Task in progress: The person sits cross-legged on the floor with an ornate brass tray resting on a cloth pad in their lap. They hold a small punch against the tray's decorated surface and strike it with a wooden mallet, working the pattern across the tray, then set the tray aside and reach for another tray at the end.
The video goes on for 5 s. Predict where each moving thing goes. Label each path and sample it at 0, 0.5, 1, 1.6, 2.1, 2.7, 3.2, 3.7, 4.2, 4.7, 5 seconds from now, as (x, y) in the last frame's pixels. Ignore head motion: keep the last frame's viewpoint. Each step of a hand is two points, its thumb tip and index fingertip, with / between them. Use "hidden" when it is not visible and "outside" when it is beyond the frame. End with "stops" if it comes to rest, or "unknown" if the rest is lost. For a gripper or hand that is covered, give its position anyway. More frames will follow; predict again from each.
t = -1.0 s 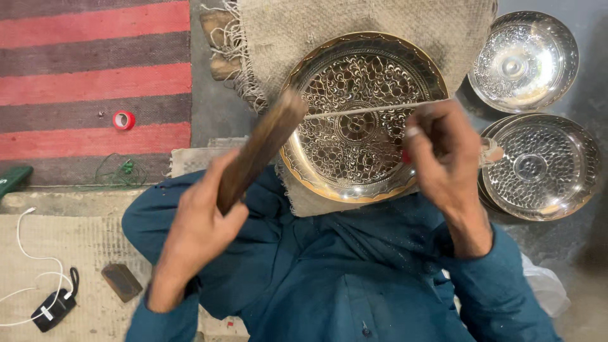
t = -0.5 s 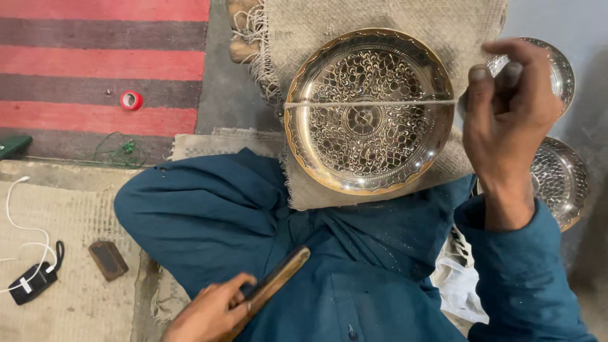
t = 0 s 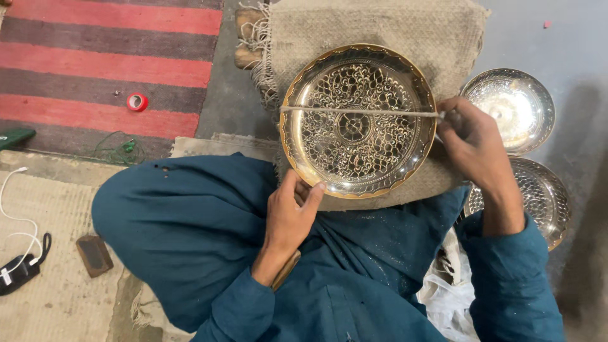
wooden mallet stick: (283, 274) (283, 274) (283, 274) (283, 274) (265, 277) (235, 219) (270, 200) (281, 190) (278, 174) (290, 166) (270, 155)
small metal punch: hidden hidden hidden (460, 131) (404, 150) (335, 159) (329, 147) (328, 148) (331, 151) stops
left hand: (322, 183)/(311, 182) (289, 136)/(282, 133) (282, 128)/(286, 119) (263, 154)/(268, 142) (249, 306)/(246, 275) (261, 245)/(253, 219) (284, 240)/(272, 210) (279, 229)/(270, 196) (273, 217)/(263, 173) (272, 208)/(272, 159) (273, 204)/(257, 155)
right hand: (439, 123)/(436, 114) (440, 123)/(439, 114) (441, 123)/(440, 116) (467, 141)/(470, 144) (400, 165)/(401, 153) (343, 176)/(327, 160) (335, 167)/(324, 149) (337, 167)/(329, 149) (342, 171)/(332, 157) (342, 168)/(332, 153) (346, 169)/(338, 154)

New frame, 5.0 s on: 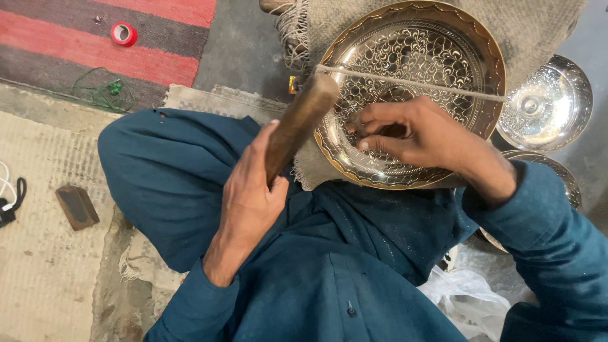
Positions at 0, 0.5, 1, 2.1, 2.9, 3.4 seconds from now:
wooden mallet stick: (295, 131) (292, 131) (291, 141) (283, 122) (279, 125) (280, 145)
left hand: (279, 177)/(270, 123) (266, 166)/(265, 112) (270, 167)/(277, 116) (270, 160)/(267, 106) (260, 168)/(266, 113) (257, 177)/(261, 128)
right hand: (363, 148)/(356, 129) (363, 148)/(355, 134) (362, 152)/(348, 133) (361, 151)/(347, 131) (357, 147)/(343, 131) (353, 147)/(338, 134)

